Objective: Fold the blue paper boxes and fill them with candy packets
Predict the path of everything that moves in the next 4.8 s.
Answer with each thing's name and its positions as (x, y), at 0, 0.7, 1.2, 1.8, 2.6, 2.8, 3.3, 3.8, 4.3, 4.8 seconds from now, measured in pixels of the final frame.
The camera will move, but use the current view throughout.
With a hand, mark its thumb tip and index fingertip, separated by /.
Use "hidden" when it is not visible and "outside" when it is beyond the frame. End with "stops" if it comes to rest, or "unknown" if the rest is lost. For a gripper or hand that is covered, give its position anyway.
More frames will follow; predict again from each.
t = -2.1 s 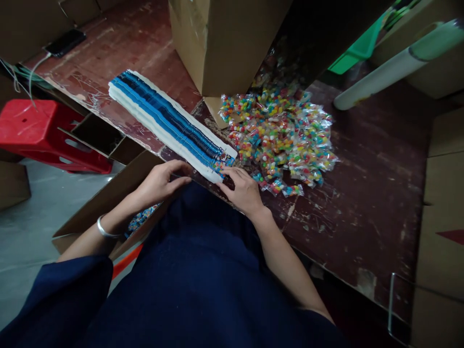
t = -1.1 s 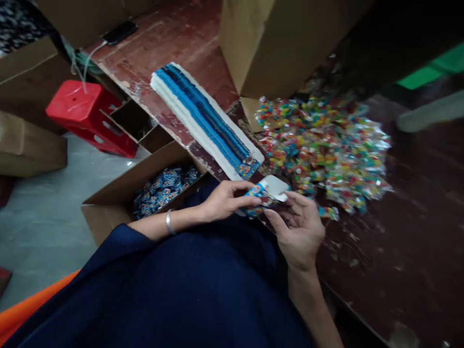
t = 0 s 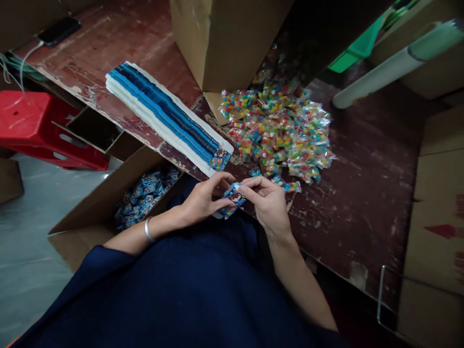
blue paper box: (232, 198) (218, 213) (232, 197) (237, 198) (232, 201) (226, 202) hidden hidden hidden hidden
blue paper box: (221, 159) (221, 159) (221, 159) (221, 159) (221, 159) (221, 159) (221, 161) (219, 176) (233, 202) (227, 212)
clear packet of colorful candy: (276, 181) (274, 184) (262, 187) hidden hidden hidden hidden hidden hidden hidden
left hand: (238, 205)/(233, 182) (222, 210)/(215, 196) (227, 201)/(224, 196) (245, 203)/(239, 186) (233, 206)/(238, 183) (227, 202)/(233, 187) (174, 168)/(179, 153) (220, 176)/(222, 178) (227, 219)/(242, 201) (233, 219)/(245, 215)
right hand: (238, 186)/(243, 186) (262, 187)/(268, 181) (277, 186)/(276, 187) (246, 194)/(246, 189) (237, 187)/(242, 191) (239, 187)/(233, 192) (213, 177)/(216, 167) (223, 203)/(216, 201) (232, 202)/(242, 198) (231, 207)/(240, 207)

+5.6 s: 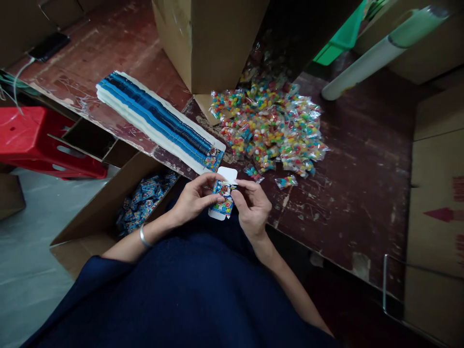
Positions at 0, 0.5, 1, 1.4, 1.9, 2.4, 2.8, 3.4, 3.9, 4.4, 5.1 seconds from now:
blue paper box: (223, 196) (221, 197) (221, 197) (220, 202) (200, 221) (226, 197) (228, 193) (230, 199) (225, 198) (192, 192) hidden
blue paper box: (213, 159) (213, 159) (213, 159) (213, 159) (213, 159) (213, 159) (213, 159) (213, 159) (213, 159) (213, 159) (211, 173)
clear packet of colorful candy: (254, 173) (254, 173) (254, 173) (254, 173) (253, 174) (239, 190) (236, 183) hidden hidden hidden hidden
left hand: (228, 199)/(224, 181) (226, 196)/(216, 177) (223, 201)/(225, 176) (226, 200)/(225, 184) (196, 219)/(209, 209) (223, 202)/(223, 196) (227, 200)/(222, 190) (235, 200)/(228, 187) (224, 200)/(225, 178) (195, 192)/(204, 185) (207, 164)/(214, 171)
right hand: (232, 190)/(234, 181) (231, 185)/(236, 182) (227, 179)/(232, 184) (231, 188)/(230, 192) (257, 178)/(253, 175) (244, 185)/(243, 188) (239, 180)/(240, 182) (234, 189)/(234, 188) (228, 184)/(233, 186) (215, 182)/(216, 172) (219, 196)/(211, 194)

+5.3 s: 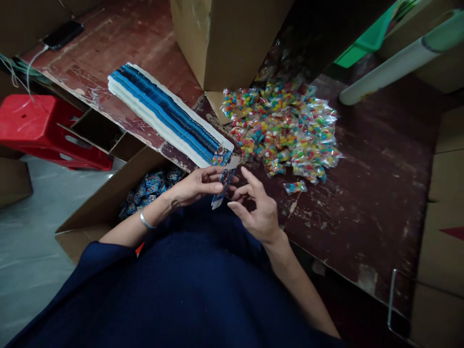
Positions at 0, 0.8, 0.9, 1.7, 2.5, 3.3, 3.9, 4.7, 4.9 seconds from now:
blue paper box: (224, 183) (236, 190) (234, 192) (227, 197) (225, 207) (239, 201) (240, 197) (232, 201) (232, 201)
clear packet of colorful candy: (295, 187) (295, 187) (295, 187) (295, 187) hidden (261, 192) hidden hidden hidden
left hand: (226, 186)/(233, 175) (238, 196)/(233, 170) (237, 199)/(236, 178) (229, 199)/(226, 181) (230, 203)/(220, 190) (237, 206)/(232, 199) (239, 202)/(238, 179) (236, 202)/(233, 181) (232, 201)/(234, 180)
right hand: (224, 202)/(229, 179) (241, 186)/(250, 174) (240, 187)/(246, 178) (233, 182)/(237, 184) (269, 186)/(272, 179) (275, 190)/(273, 193) (250, 194)/(248, 182) (239, 188)/(245, 192) (238, 186)/(243, 188)

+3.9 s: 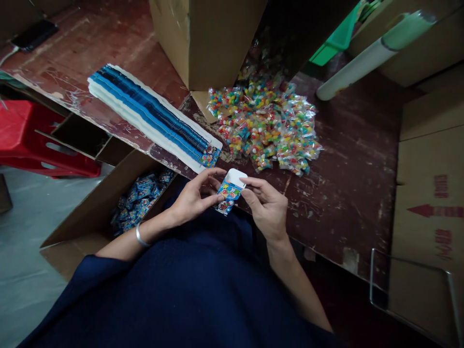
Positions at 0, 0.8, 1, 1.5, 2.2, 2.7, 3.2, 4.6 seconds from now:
blue paper box: (229, 193) (222, 198) (222, 198) (212, 199) hidden hidden hidden hidden
blue paper box: (210, 156) (210, 156) (210, 156) (210, 156) (209, 167) (215, 196) (220, 184) (214, 202)
left hand: (228, 198)/(226, 177) (225, 198)/(222, 178) (222, 199)/(223, 178) (211, 196)/(217, 183) (202, 167)/(205, 174) (217, 203)/(223, 193) (221, 186)/(213, 163) (220, 199)/(217, 187)
right hand: (238, 190)/(236, 179) (227, 185)/(233, 189) (226, 183)/(231, 184) (223, 182)/(218, 186) (216, 189)/(210, 190) (216, 197)/(223, 189) (226, 182)/(232, 171) (227, 185)/(224, 195)

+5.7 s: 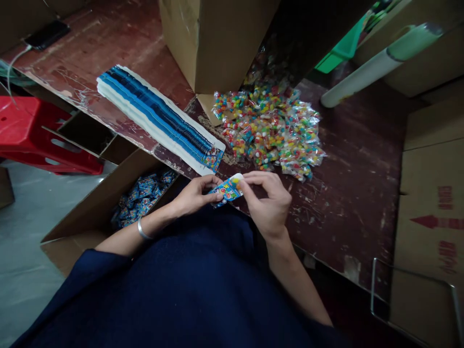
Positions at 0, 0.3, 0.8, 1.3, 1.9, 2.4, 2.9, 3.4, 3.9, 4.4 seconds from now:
blue paper box: (213, 158) (213, 158) (213, 158) (213, 158) (213, 160) (209, 171) (216, 194) (224, 190) (217, 198) (217, 195)
left hand: (228, 198)/(224, 191) (232, 197)/(227, 174) (231, 199)/(219, 181) (224, 200)/(226, 176) (172, 177)/(181, 166) (209, 168)/(216, 173) (220, 200)/(224, 196) (227, 194)/(221, 172) (225, 196)/(213, 181) (220, 198)/(222, 175)
right hand: (241, 180)/(242, 182) (235, 187)/(237, 177) (231, 183)/(235, 183) (226, 181)/(231, 186) (208, 176)/(209, 167) (217, 198)/(210, 193) (222, 196)/(232, 193) (230, 184)/(232, 174) (226, 183)/(231, 182) (223, 180)/(228, 183)

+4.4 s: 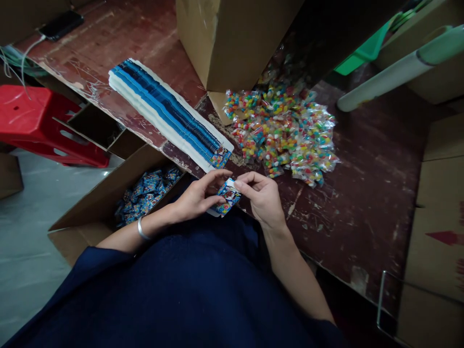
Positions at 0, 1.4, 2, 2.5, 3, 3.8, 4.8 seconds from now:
blue paper box: (227, 196) hidden hidden hidden (191, 185) (254, 194) (237, 198)
blue paper box: (221, 158) (223, 171) (228, 162) (224, 161) stops
left hand: (229, 200)/(233, 177) (202, 193)/(197, 192) (172, 186)/(170, 184) (147, 184)/(148, 178) (181, 194)/(199, 184) (252, 203)/(247, 175) (235, 202)/(240, 179)
right hand: (233, 181)/(237, 185) (229, 196)/(225, 198) (225, 187)/(221, 182) (245, 182)/(241, 177) (274, 177)/(273, 174) (258, 193)/(261, 178) (241, 183)/(245, 187)

